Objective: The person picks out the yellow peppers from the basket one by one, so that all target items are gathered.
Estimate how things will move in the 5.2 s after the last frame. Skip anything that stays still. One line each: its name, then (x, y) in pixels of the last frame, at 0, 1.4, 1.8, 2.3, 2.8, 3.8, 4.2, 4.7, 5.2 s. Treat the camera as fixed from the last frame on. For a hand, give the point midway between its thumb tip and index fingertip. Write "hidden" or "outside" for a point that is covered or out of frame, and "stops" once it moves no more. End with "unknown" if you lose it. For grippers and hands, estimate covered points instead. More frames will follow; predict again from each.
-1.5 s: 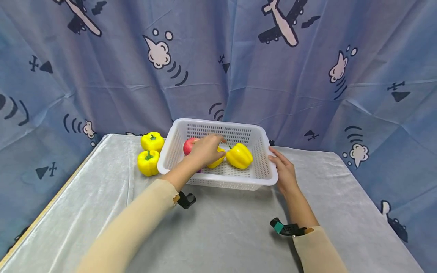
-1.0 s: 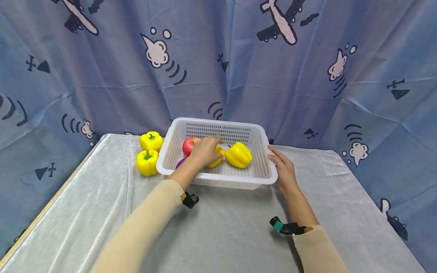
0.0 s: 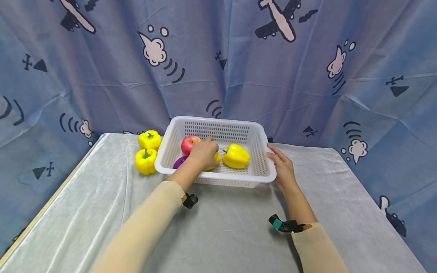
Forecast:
yellow bell pepper: (212, 160) (216, 159) (215, 158) (214, 148) (204, 144) (166, 133) (141, 125) (129, 129) (124, 134)
left hand: (224, 157) (230, 155) (229, 155) (228, 145) (218, 140) (176, 127) (153, 120) (139, 123) (133, 128)

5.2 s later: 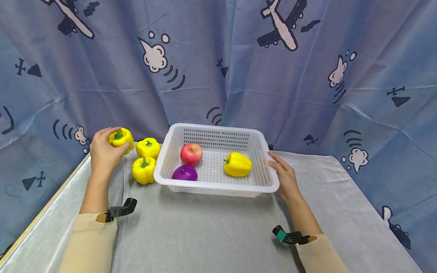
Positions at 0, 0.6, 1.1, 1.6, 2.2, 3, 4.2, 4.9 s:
yellow bell pepper: (122, 141) (121, 147) (122, 150) stops
left hand: (131, 135) (130, 141) (131, 145) (133, 146) (132, 141) (189, 134) (248, 143) (245, 148)

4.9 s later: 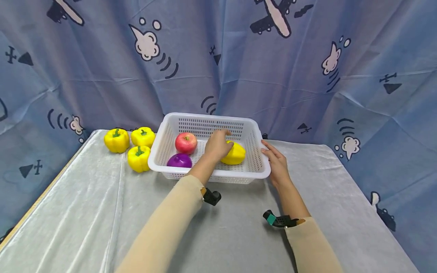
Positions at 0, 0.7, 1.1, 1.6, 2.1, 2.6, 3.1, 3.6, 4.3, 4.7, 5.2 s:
yellow bell pepper: (233, 153) (234, 154) (238, 155) (241, 160) (243, 160) (242, 157) (243, 151) (238, 146) (224, 150) (210, 149) (193, 147)
left hand: (239, 138) (242, 144) (246, 146) (253, 151) (254, 155) (253, 146) (254, 144) (250, 140) (235, 146) (221, 145) (202, 142)

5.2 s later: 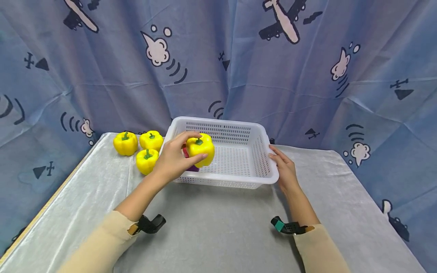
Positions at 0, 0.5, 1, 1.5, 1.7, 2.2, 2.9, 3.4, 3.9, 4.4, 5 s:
yellow bell pepper: (201, 150) (175, 152) (156, 143) (132, 141) (126, 142) (118, 148) (121, 156) (123, 158) (122, 160) (120, 162) (111, 161)
left hand: (211, 146) (183, 147) (160, 137) (139, 135) (134, 136) (126, 141) (130, 151) (131, 153) (131, 156) (131, 155) (124, 155)

